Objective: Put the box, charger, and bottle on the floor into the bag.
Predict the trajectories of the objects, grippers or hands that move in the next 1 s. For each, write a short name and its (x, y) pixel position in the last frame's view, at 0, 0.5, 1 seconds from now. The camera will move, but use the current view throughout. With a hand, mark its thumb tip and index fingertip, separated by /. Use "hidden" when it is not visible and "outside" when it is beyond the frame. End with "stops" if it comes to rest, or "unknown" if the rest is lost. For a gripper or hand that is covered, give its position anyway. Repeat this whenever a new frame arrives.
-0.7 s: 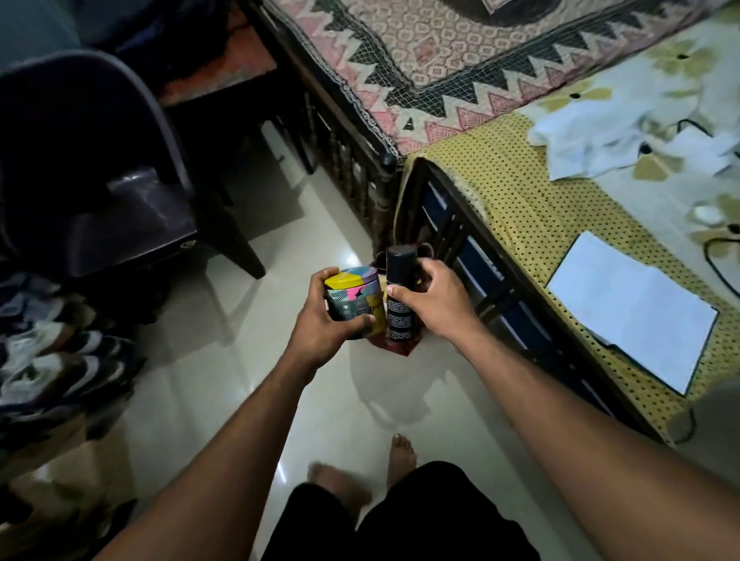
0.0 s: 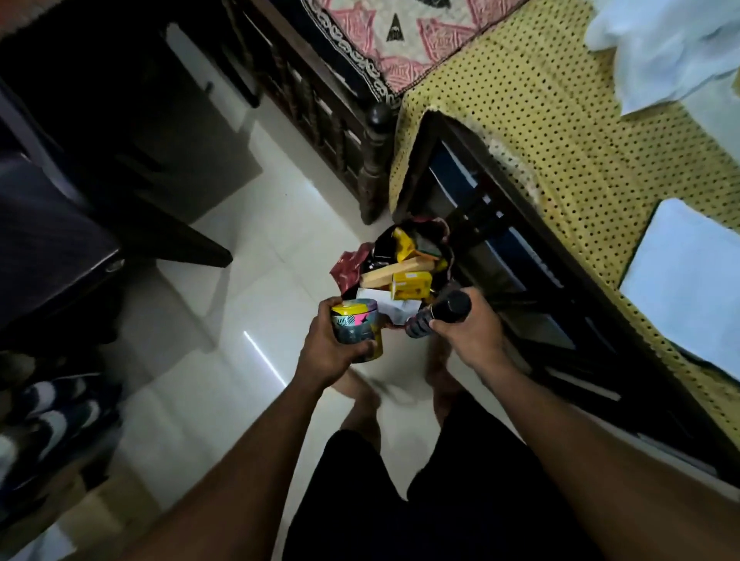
round colorful container with yellow lid: (356, 327) (362, 285) (411, 267)
black spray bottle: (437, 315) (393, 292) (412, 304)
left hand: (376, 347)/(347, 302) (380, 298)/(350, 273) (413, 289)/(404, 250)
right hand: (430, 327)/(448, 304) (407, 290)/(412, 298) (433, 289)/(432, 292)

